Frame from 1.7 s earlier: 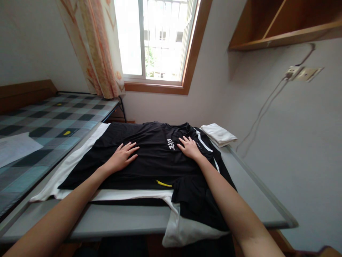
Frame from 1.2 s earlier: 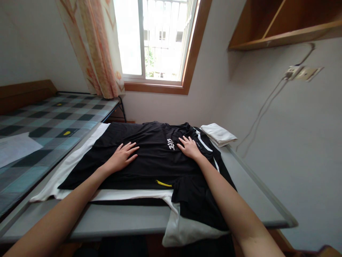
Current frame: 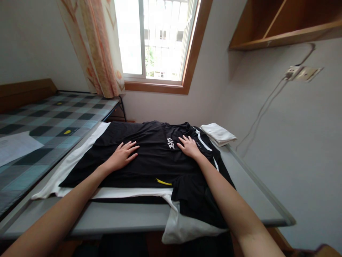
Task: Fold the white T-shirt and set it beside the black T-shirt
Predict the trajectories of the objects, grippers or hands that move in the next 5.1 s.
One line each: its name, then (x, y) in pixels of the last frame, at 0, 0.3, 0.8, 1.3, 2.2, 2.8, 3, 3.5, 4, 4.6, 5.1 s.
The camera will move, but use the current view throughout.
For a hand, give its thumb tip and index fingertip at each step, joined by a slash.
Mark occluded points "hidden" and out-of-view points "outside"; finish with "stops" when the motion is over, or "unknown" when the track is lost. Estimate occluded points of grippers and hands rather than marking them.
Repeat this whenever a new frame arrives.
black T-shirt with white lettering: (146, 156) (146, 156) (146, 156) (146, 156) (151, 158) (155, 152) (153, 149) (151, 149) (148, 150) stops
right hand: (177, 144)/(179, 137) (177, 144)/(179, 138) (177, 143)/(179, 138) (178, 143)/(179, 138) (186, 126)/(185, 124) (190, 115)/(191, 108) (182, 119)/(187, 113) (192, 131)/(192, 129) (196, 143)/(199, 141) (201, 146)/(205, 146) (207, 140)/(206, 139)

